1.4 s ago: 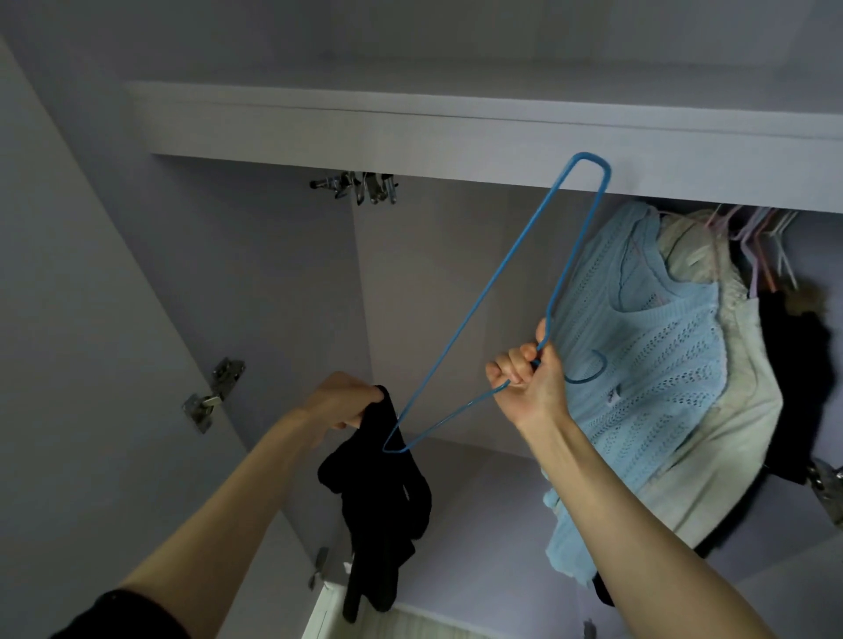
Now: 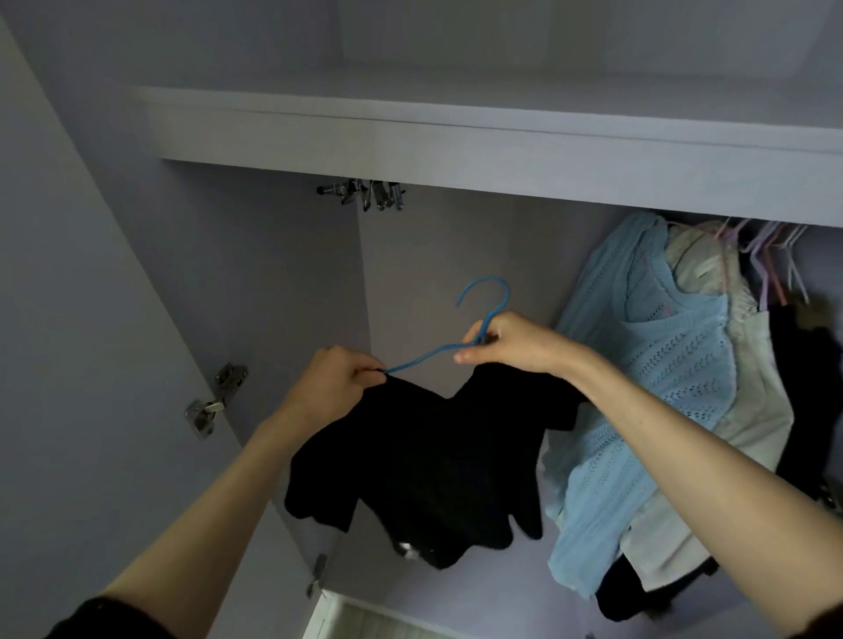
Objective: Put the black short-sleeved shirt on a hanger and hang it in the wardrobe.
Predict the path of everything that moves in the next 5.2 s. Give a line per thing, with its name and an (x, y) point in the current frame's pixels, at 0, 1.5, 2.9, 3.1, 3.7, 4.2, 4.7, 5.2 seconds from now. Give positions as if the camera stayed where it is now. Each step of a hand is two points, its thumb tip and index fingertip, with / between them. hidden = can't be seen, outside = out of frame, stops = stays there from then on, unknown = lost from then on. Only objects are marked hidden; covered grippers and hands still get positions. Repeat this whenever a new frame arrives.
blue clothes hanger: (477, 343) (592, 320) (681, 248) (685, 241) (709, 245) (709, 245) hidden hidden
black short-sleeved shirt: (435, 461) (577, 467) (606, 341) (607, 343) (609, 344) (609, 344) (609, 344) hidden
left hand: (376, 371)/(379, 368) (488, 258)/(555, 182) (489, 250)/(562, 176) (488, 252)/(561, 175) (495, 277)/(551, 194) (548, 412)/(574, 365) outside unknown
right hand: (450, 359)/(461, 360) (582, 348)/(572, 336) (677, 245)/(655, 243) (688, 252)/(665, 249) (670, 315)/(679, 281) (666, 411)/(671, 382) outside unknown

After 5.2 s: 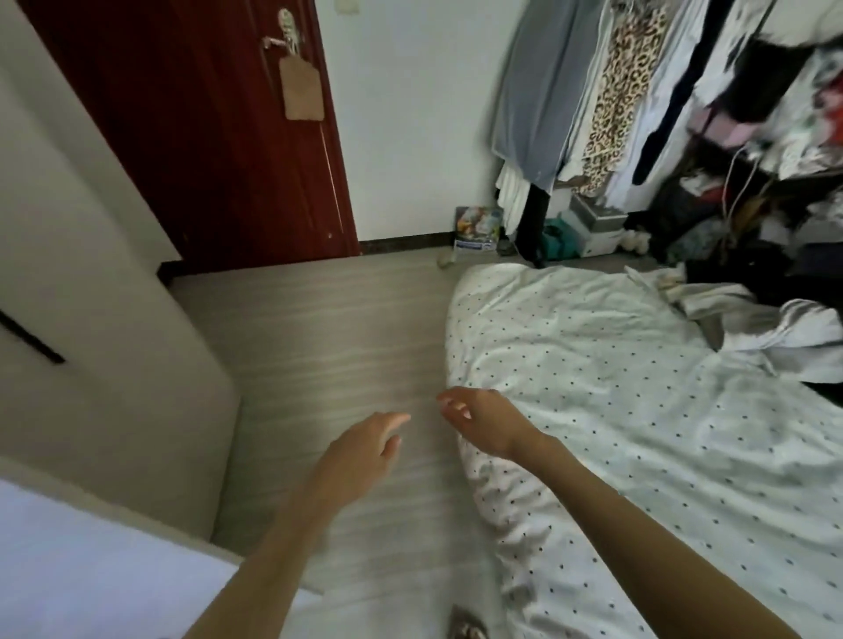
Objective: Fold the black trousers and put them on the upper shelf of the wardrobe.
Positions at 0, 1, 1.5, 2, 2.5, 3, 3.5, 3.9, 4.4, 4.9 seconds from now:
black trousers with metal studs: hidden (763, 223) (763, 223) (763, 223) (763, 223) outside outside outside outside outside
left hand: (396, 434)/(407, 410) (457, 172)/(465, 174) (560, 136)/(573, 140) (666, 130)/(677, 138) (770, 191)/(785, 201) (818, 225)/outside outside outside outside outside
right hand: (443, 407)/(436, 397) (496, 178)/(498, 181) (586, 151)/(591, 156) (681, 151)/(688, 158) (764, 226)/(781, 237) (826, 250)/(839, 254) outside outside outside outside

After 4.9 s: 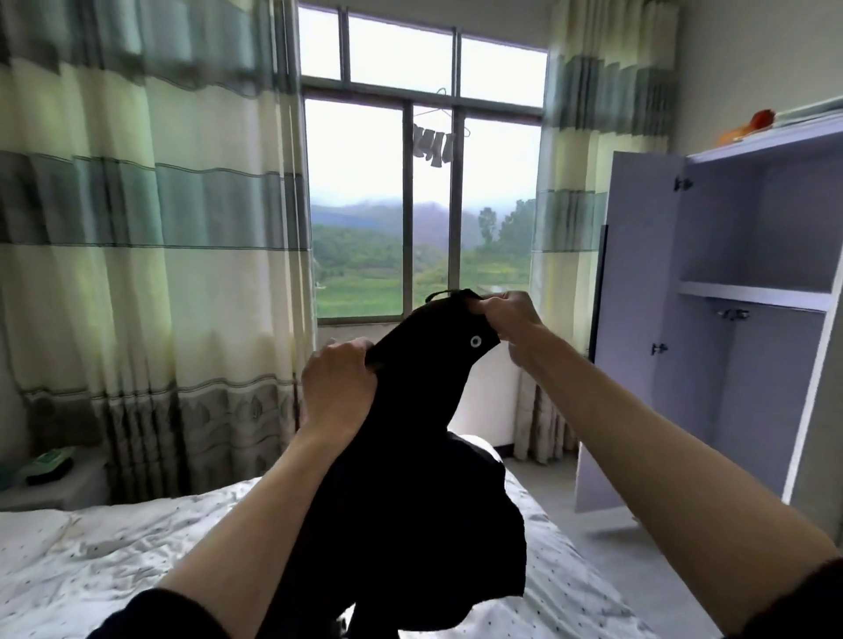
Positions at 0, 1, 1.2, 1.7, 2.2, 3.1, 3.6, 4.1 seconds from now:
black trousers with metal studs: (408, 487) outside outside outside outside outside outside outside
left hand: (363, 355)/(372, 348) outside outside outside outside outside outside outside
right hand: (462, 308)/(464, 315) (649, 574)/(614, 565) outside/(647, 634) outside outside outside outside outside

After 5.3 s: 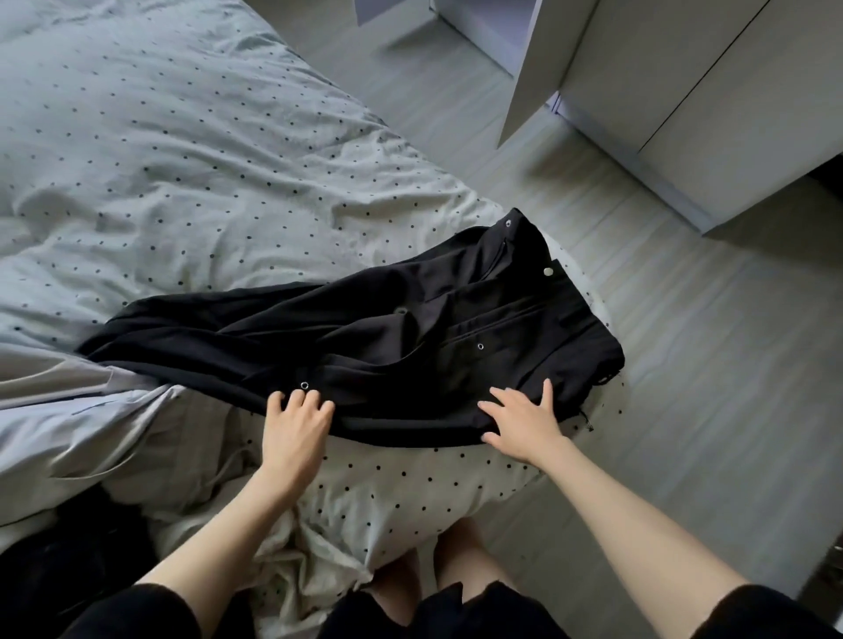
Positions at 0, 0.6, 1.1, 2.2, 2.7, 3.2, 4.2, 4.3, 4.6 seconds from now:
black trousers with metal studs: (382, 343) (382, 343) (357, 343) (393, 344) (446, 362) (483, 301) outside outside outside
left hand: (291, 458)/(309, 437) (192, 387)/(193, 338) (189, 380)/(197, 368) (533, 226)/(531, 174) (503, 233)/(505, 238) (518, 199)/(523, 180) outside outside outside
right hand: (480, 427)/(476, 394) (271, 337)/(270, 301) (255, 311)/(256, 315) (590, 342)/(587, 342) (614, 356)/(629, 349) (729, 134)/(707, 141) outside outside unknown

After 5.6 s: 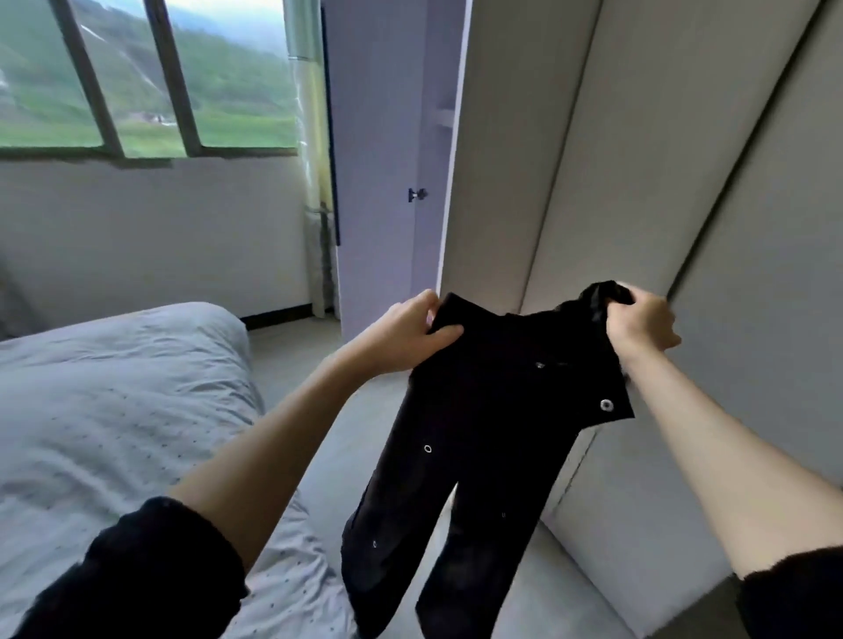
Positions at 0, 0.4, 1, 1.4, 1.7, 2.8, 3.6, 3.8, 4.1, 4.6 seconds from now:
black trousers with metal studs: (474, 455) (320, 426) outside outside outside (69, 599) outside outside (112, 622) outside
left hand: (460, 323)/(445, 323) (144, 350)/(140, 345) outside outside outside outside (212, 539)/(215, 516) (225, 543)/(230, 533) (240, 548)/(243, 532) (238, 578)/(225, 546)
right hand: (620, 303)/(614, 285) (321, 219)/(315, 207) outside outside outside (164, 467)/(160, 476) (260, 510)/(258, 483) (278, 481)/(279, 484) (267, 443)/(275, 444) (282, 514)/(285, 506)

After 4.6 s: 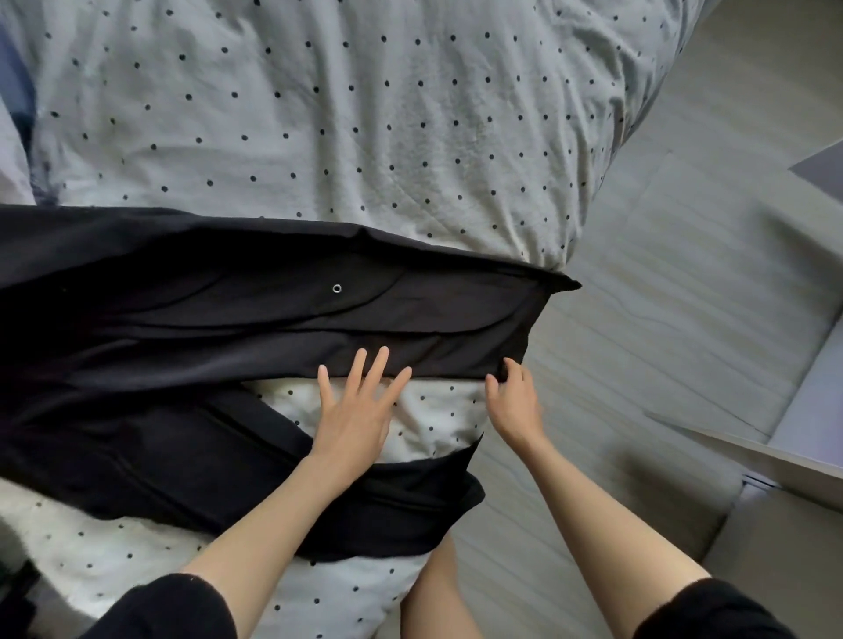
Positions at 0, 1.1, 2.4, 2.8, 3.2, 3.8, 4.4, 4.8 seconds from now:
black trousers with metal studs: (230, 362) (162, 400) (217, 388) (206, 398) (183, 364) (208, 386) (201, 410) (191, 412)
left hand: (385, 406)/(404, 358) (176, 548)/(163, 529) (209, 454)/(193, 450) (225, 510)/(205, 518) (198, 451)/(199, 427) (274, 469)/(275, 462) (270, 536)/(267, 518) (286, 531)/(282, 511)
right hand: (490, 377)/(505, 358) (374, 521)/(402, 521) (435, 439)/(458, 432) (448, 467)/(456, 480) (442, 374)/(439, 360) (446, 451)/(446, 465) (474, 503)/(485, 484) (498, 512)/(503, 515)

